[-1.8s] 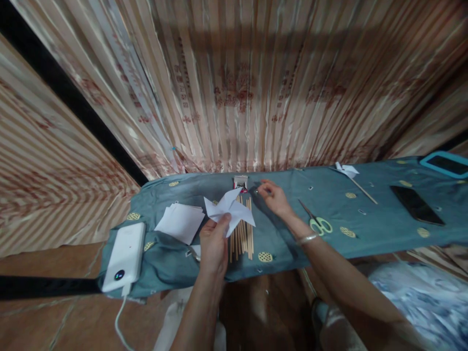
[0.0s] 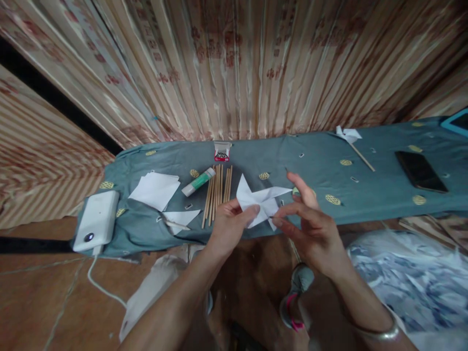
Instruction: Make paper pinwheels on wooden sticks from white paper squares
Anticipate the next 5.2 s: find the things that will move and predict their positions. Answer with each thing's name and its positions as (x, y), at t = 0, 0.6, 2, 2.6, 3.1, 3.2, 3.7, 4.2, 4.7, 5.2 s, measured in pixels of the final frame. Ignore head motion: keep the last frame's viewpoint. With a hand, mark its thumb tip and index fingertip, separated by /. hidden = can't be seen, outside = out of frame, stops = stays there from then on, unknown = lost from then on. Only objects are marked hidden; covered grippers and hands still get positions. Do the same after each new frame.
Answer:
white paper pinwheel: (260, 204) (280, 208) (278, 210) (276, 209) (279, 211) (280, 212) (280, 208) (270, 204) (264, 201) (262, 204)
small metal thumbtack: (273, 217) (282, 215) (280, 216) (278, 213) (280, 214) (279, 215) (279, 210) (270, 205) (264, 202) hidden
left hand: (266, 206)/(261, 201) (289, 214)/(281, 208) (286, 217)/(278, 209) (283, 212)/(276, 207) (282, 214)/(276, 210) (283, 216)/(276, 211) (287, 211)/(277, 208) (274, 206)/(267, 206) (268, 202)/(261, 201) (267, 206)/(259, 204)
right hand: (277, 221)/(278, 223) (287, 218)/(285, 222) (284, 220)/(286, 223) (283, 216)/(287, 212) (286, 216)/(283, 215) (283, 220)/(284, 219) (280, 214)/(277, 210) (270, 210)/(271, 207) (264, 205)/(263, 200) (263, 207)/(260, 202)

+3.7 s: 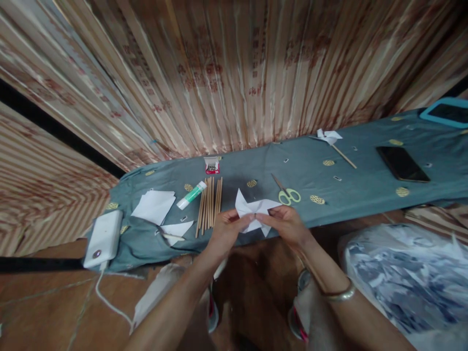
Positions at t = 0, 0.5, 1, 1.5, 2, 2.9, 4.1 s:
white paper pinwheel: (255, 214) (250, 211) (245, 208) (243, 211) (246, 212) (245, 213) (243, 216)
small metal thumbtack: (255, 215) (250, 212) (245, 209) hidden hidden (244, 214) hidden
left hand: (259, 216)/(255, 214) (252, 212)/(249, 212) (247, 209)/(244, 208) (245, 212)/(242, 212) (248, 213)/(245, 211) (248, 214)/(245, 211) (245, 214)/(245, 216)
right hand: (255, 219)/(255, 215) (248, 216)/(251, 213) (244, 211)/(245, 207) (243, 214)/(243, 209) (245, 215)/(246, 211) (245, 217)/(243, 212) (243, 218)/(245, 217)

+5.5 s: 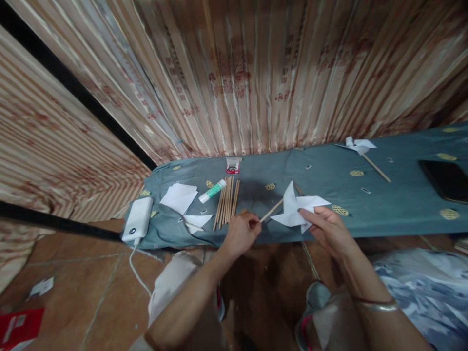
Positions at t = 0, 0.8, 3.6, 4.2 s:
white paper pinwheel: (298, 210) (266, 228) (263, 214) (259, 212)
wooden stick: (269, 213) (263, 235) hidden (263, 253)
left hand: (259, 225)/(261, 229) (263, 242)/(269, 250) unknown
right hand: (298, 212)/(296, 210) (274, 228)/(271, 231) (266, 212)/(263, 213) (262, 212)/(265, 213)

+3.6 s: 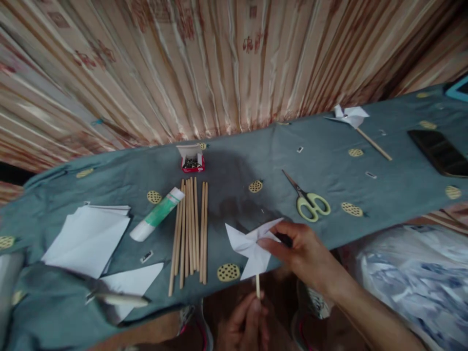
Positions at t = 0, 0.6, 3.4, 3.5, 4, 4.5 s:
white paper pinwheel: (255, 245) (245, 235) hidden (255, 249) stops
wooden stick: hidden (269, 333) (279, 348) (276, 345) (277, 330) (279, 329)
right hand: (259, 241)/(253, 240) (250, 236)/(253, 233) unknown

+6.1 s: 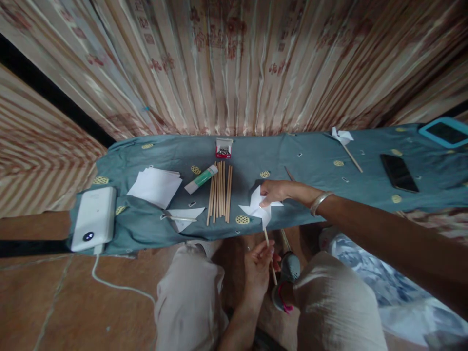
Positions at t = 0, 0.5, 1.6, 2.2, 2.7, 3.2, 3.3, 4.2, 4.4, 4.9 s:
white paper pinwheel: (260, 206) (260, 206) (267, 207) (284, 190) (307, 170) (297, 171) (297, 170) (297, 172) (295, 170) (293, 168)
small metal thumbtack: hidden hidden (268, 204) (284, 190) (307, 170) (297, 171) (298, 170) (297, 172) (294, 169) (292, 168)
wooden stick: (268, 247) (268, 246) (272, 252) (287, 244) (298, 218) (290, 212) (288, 211) (285, 210) (283, 208) (281, 205)
left hand: (277, 245)/(276, 243) (278, 244)/(277, 245) (281, 252)/(279, 247) (300, 246)/(290, 236) (310, 220)/(302, 214) (296, 214)/(290, 210) (294, 213)/(287, 209) (293, 214)/(286, 213) (290, 211)/(284, 210) (288, 210)/(282, 208)
right hand: (262, 210)/(262, 207) (262, 210)/(263, 207) (268, 203)/(267, 203) (297, 206)/(286, 205) (311, 197)/(294, 203) (297, 197)/(288, 204) (296, 196)/(286, 202) (318, 172)/(311, 178) (315, 176)/(310, 183) (303, 184)/(305, 193)

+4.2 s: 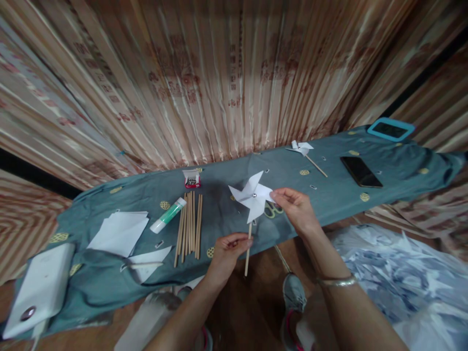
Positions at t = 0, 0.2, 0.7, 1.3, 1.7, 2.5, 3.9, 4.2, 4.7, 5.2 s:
white paper pinwheel: (254, 195) (251, 194) (249, 192) (249, 191) (249, 192) (242, 190) stops
small metal thumbtack: (254, 195) (251, 193) (250, 192) (249, 191) (249, 192) (242, 189) stops
wooden stick: (249, 237) (247, 234) (246, 232) (245, 232) (246, 232) (242, 228) stops
left hand: (256, 241)/(253, 239) (253, 237)/(251, 236) (251, 236)/(249, 234) (251, 237)/(250, 234) (250, 237)/(248, 233) stops
right hand: (269, 193)/(270, 198) (267, 197)/(270, 203) (258, 208)/(265, 214) (256, 213)/(259, 214) (268, 197)/(270, 201) (249, 209)/(258, 215) (263, 198)/(265, 203) (258, 202)/(263, 209) (251, 206)/(264, 216) (242, 213)/(247, 216)

